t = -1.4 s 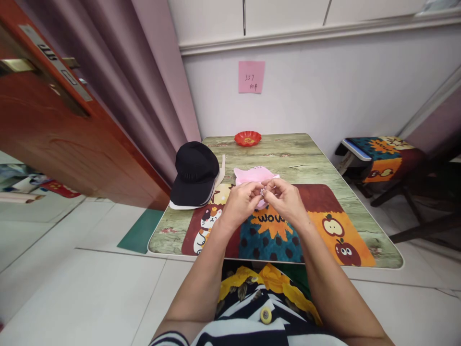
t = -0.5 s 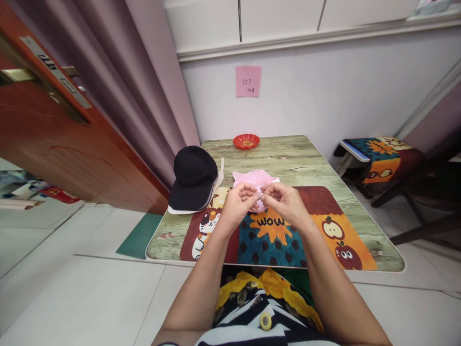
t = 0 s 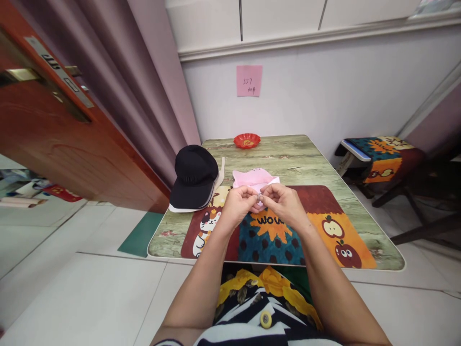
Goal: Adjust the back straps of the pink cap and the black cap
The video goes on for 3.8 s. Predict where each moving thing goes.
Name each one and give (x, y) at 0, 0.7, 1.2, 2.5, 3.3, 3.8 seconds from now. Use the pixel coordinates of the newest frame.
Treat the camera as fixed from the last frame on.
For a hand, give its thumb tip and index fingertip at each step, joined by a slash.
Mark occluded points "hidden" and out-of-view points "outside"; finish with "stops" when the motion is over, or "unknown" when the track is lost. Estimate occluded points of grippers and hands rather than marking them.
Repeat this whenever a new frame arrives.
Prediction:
right hand: (260, 198)/(265, 201) (257, 201)/(254, 194) (258, 198)/(255, 193) (258, 197)/(256, 191) (265, 193)/(264, 198) (256, 195)/(255, 188)

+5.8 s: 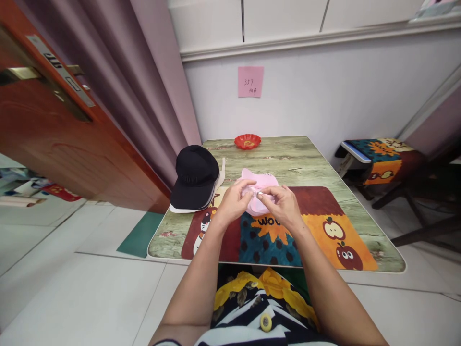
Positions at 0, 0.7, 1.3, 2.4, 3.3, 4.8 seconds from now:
pink cap: (259, 190) (259, 187) (257, 183) (256, 166) stops
right hand: (259, 195)/(259, 197) (259, 193)/(260, 197) (266, 177)/(266, 180) (254, 164)/(258, 172) (252, 168)/(260, 179) (257, 177)/(259, 182)

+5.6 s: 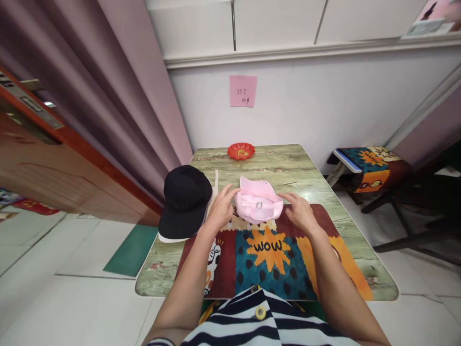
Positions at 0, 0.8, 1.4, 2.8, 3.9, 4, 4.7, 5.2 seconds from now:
pink cap: (258, 202) (256, 223) (249, 231) (264, 222) (285, 173) (296, 160) (305, 186) (307, 186)
left hand: (230, 205)/(240, 192) (216, 190)/(236, 188) (206, 197)/(237, 183) (240, 206)/(252, 205) (245, 213)/(248, 215) (248, 215)/(249, 217) (248, 218)/(250, 217) (249, 219)/(250, 217)
right hand: (287, 207)/(277, 196) (284, 191)/(274, 190) (283, 204)/(267, 202) (296, 190)/(280, 189) (298, 195)/(303, 185) (307, 185)/(312, 176) (319, 202)/(325, 199) (326, 204)/(340, 203)

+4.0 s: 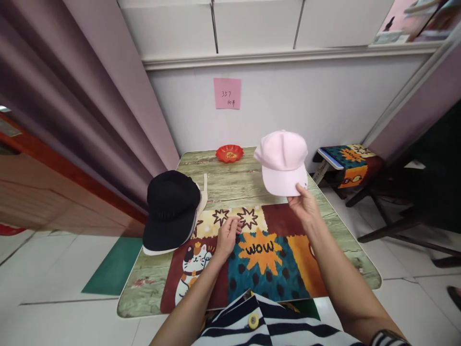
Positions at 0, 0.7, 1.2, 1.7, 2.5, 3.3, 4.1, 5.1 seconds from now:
pink cap: (282, 161) (293, 186) (295, 186) (294, 186) (293, 185) (298, 191) stops
black cap: (172, 208) (172, 208) (172, 208) (172, 208) (172, 208) (172, 208) (173, 214) (163, 217)
left hand: (238, 220)/(240, 221) (239, 223)/(241, 222) (240, 224)/(241, 222) (240, 224)/(241, 222) (241, 225)/(242, 223) (240, 226)/(236, 219) (164, 187)/(162, 184) (145, 187)/(144, 192)
right hand: (295, 185)/(298, 177) (307, 201)/(313, 198) (313, 202)/(326, 200) (296, 202)/(316, 193) (290, 205)/(310, 190) (252, 213)/(252, 214) stops

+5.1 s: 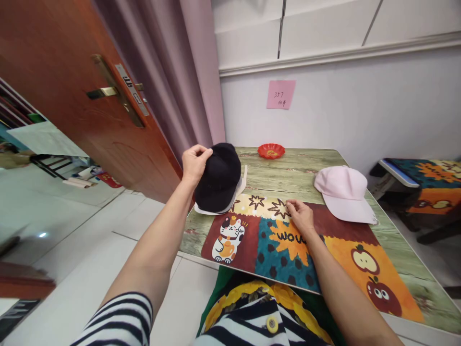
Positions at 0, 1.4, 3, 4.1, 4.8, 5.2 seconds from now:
black cap: (218, 176) (285, 218) (296, 193) (287, 198) (283, 202) (289, 202)
left hand: (211, 151)/(210, 155) (249, 190)/(269, 185) (274, 177)/(275, 175) (288, 205)/(280, 200) (272, 217)/(280, 215) (273, 215)/(279, 216)
right hand: (287, 204)/(286, 203) (313, 198)/(301, 190) unknown

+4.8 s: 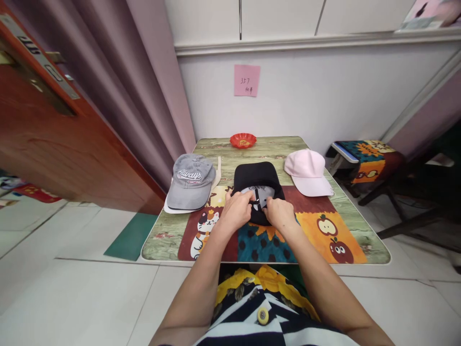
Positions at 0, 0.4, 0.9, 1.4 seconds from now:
left hand: (248, 205)/(256, 202) (249, 203)/(255, 202) (248, 196)/(252, 197) (254, 195)/(251, 192)
right hand: (265, 208)/(270, 203) (260, 205)/(259, 209) (267, 182)/(265, 183) (268, 184)/(266, 185)

